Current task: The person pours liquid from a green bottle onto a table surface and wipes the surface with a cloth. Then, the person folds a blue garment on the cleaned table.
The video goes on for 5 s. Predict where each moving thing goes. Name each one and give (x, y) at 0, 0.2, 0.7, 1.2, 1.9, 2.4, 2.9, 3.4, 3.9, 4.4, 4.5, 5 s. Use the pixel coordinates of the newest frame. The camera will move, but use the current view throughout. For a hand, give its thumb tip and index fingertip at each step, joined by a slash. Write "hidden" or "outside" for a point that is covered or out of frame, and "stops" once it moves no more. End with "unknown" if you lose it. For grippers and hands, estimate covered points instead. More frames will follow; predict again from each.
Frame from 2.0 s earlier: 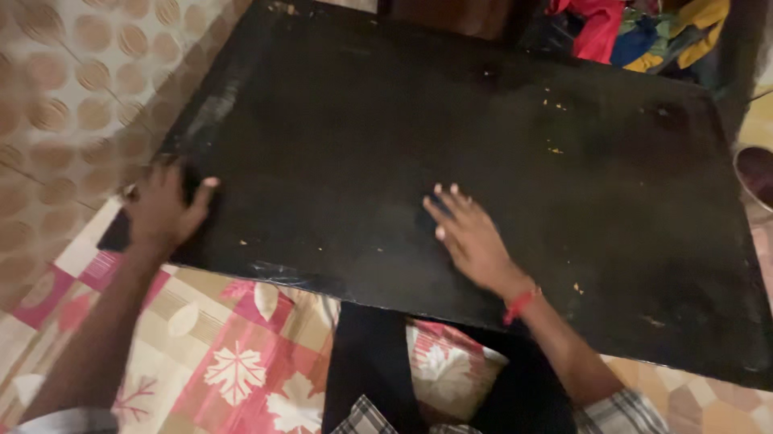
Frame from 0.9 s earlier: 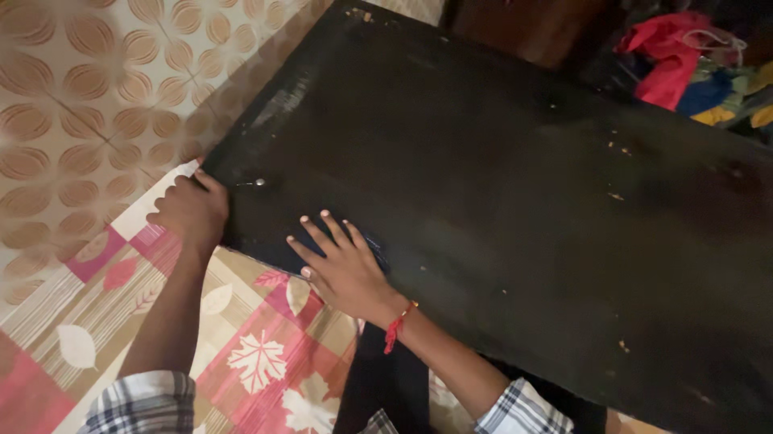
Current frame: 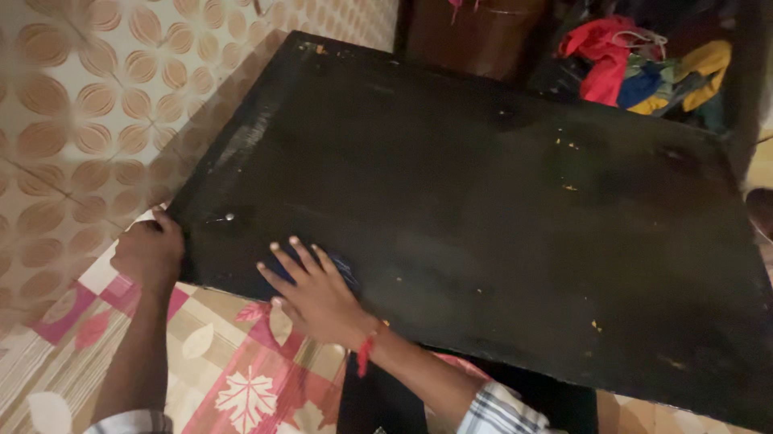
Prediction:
dark blue wiping cloth: (314, 275) (319, 272) (270, 207) (380, 280) (335, 148) (253, 231) (232, 268) (175, 226) (188, 239) (275, 278) (255, 264) (212, 256)
left hand: (163, 209)/(157, 232) (164, 210)/(164, 218) (154, 207)/(157, 232) (158, 206)/(163, 234) (156, 209)/(162, 235) (163, 211)/(164, 237) (107, 215)/(129, 235) (70, 221)/(122, 234) (90, 219)/(131, 235) (109, 214)/(133, 231) (109, 214)/(125, 233) (226, 217)/(202, 211)
right hand: (278, 302)/(263, 265) (283, 300)/(269, 264) (229, 219)/(222, 189) (367, 307)/(353, 272) (311, 154)/(312, 132) (221, 251)/(206, 222) (215, 290)/(193, 264) (153, 244)/(136, 216) (158, 267)/(141, 235) (253, 300)/(233, 266) (231, 293)/(213, 256) (288, 237)/(283, 207)

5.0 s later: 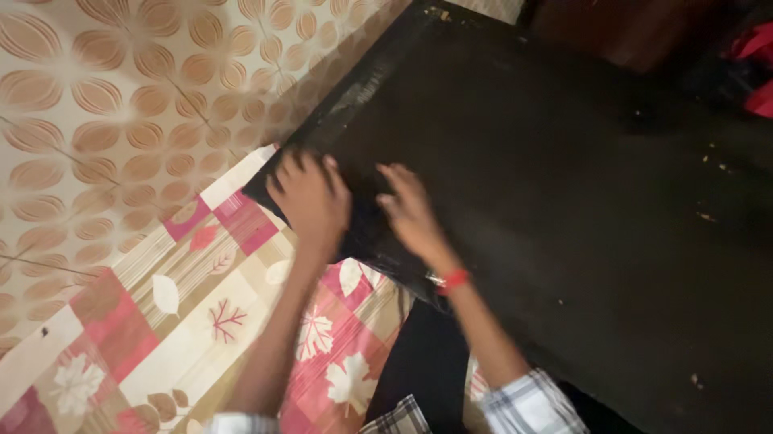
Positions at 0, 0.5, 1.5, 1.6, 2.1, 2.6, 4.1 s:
dark blue wiping cloth: (309, 199) (302, 192) (345, 196) (300, 174) (497, 293) (338, 191) (557, 315)
left hand: (329, 164)/(309, 154) (338, 169)/(304, 145) (371, 195)/(370, 160) (330, 162)/(320, 131) (530, 313)/(548, 274) (366, 179)/(360, 146) (607, 370)/(598, 296)
right hand: (381, 197)/(382, 166) (549, 313)/(567, 285) (554, 310)/(578, 281) (555, 309)/(579, 282) (561, 313)/(586, 281) (561, 303)/(582, 274) (593, 319)/(637, 280)

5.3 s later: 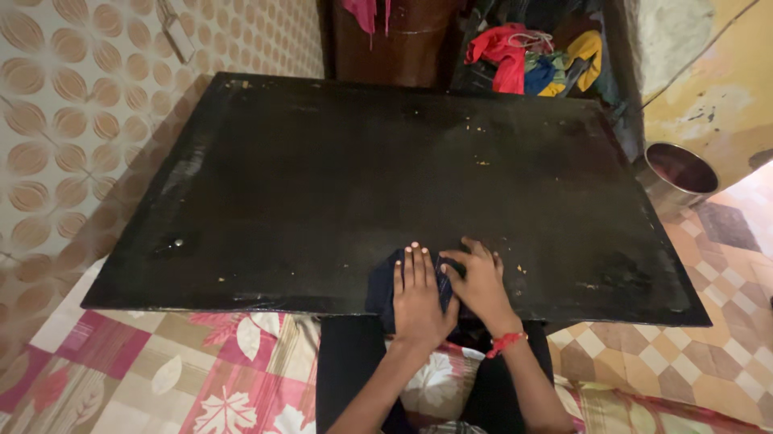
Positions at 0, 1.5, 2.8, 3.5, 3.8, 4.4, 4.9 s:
dark blue wiping cloth: (406, 285) (389, 273) (431, 285) (121, 295) (183, 240) (322, 234) (163, 233)
left hand: (453, 296)/(422, 251) (415, 278)/(408, 242) (462, 300)/(453, 255) (149, 258)/(114, 245) (200, 220)/(169, 205) (343, 235)/(340, 205) (187, 216)/(165, 195)
right hand: (446, 269)/(445, 255) (445, 223)/(441, 213) (461, 218)/(451, 210) (445, 221)/(436, 217) (445, 224)/(435, 219) (446, 226)/(439, 220) (441, 231)/(435, 226)

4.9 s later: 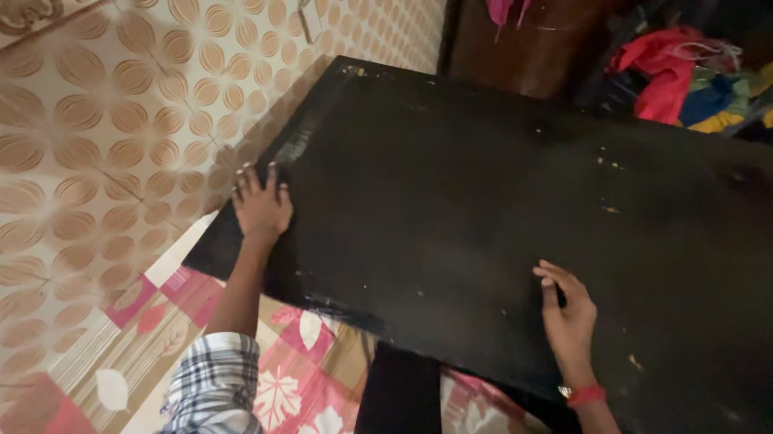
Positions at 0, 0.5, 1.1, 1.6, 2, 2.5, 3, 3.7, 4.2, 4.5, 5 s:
dark blue wiping cloth: (260, 199) (284, 148) (262, 201) (291, 149) (336, 192) (481, 262) (224, 218) (433, 242) (377, 241) (331, 222) (516, 259)
left hand: (284, 187)/(269, 163) (306, 138)/(292, 113) (288, 196)/(278, 163) (316, 139)/(305, 115) (365, 186)/(354, 154) (508, 269)/(515, 232) (248, 196)/(228, 174) (462, 241)/(453, 207) (404, 243)/(401, 211) (360, 213)/(351, 182) (542, 269)/(538, 232)
right hand: (550, 278)/(543, 269) (538, 286)/(534, 276) (536, 288)/(531, 280) (523, 281)/(525, 277) (529, 276)/(531, 269) (576, 276)/(557, 270) (583, 274)/(559, 274) (563, 266)/(540, 267) (553, 271)/(537, 269) (554, 263)/(538, 263) (591, 277)/(567, 267)

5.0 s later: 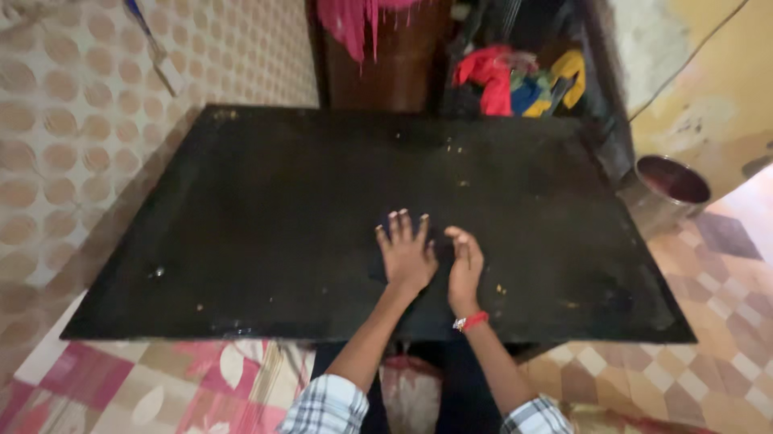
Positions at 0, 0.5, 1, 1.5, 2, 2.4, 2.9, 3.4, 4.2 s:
dark blue wiping cloth: (406, 244) (277, 226) (289, 216) (415, 281) (215, 247) (376, 289) (154, 246) (347, 250) (368, 250)
left hand: (428, 245)/(416, 217) (297, 221)/(286, 196) (308, 208)/(294, 183) (442, 285)/(440, 248) (237, 231)/(216, 210) (406, 296)/(403, 263) (178, 236)/(161, 215) (370, 247)/(361, 219) (396, 260)/(399, 233)
right hand: (461, 238)/(444, 238) (497, 241)/(493, 233) (479, 255)/(490, 233) (487, 258)/(493, 235) (488, 252)/(492, 233) (409, 251)/(403, 229) (378, 236)/(380, 216) (382, 235)/(383, 215) (405, 208)/(394, 205)

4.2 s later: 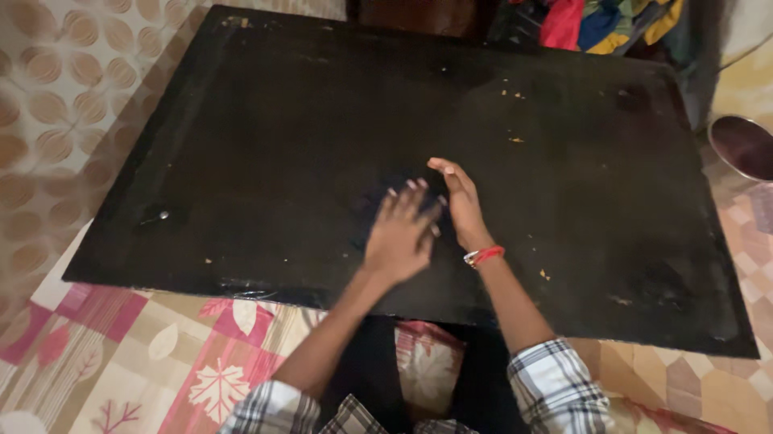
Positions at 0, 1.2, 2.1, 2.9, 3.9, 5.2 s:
dark blue wiping cloth: (399, 217) (149, 209) (374, 279) (118, 233) (99, 230) (397, 181)
left hand: (431, 233)/(439, 202) (179, 192)/(156, 168) (403, 327)/(424, 292) (165, 191)/(136, 169) (139, 206)/(124, 175) (427, 185)/(421, 149)
right hand: (448, 169)/(435, 163) (441, 179)/(423, 181) (484, 168)/(459, 162) (442, 178)/(437, 170) (442, 179)/(439, 165) (454, 171)/(452, 157)

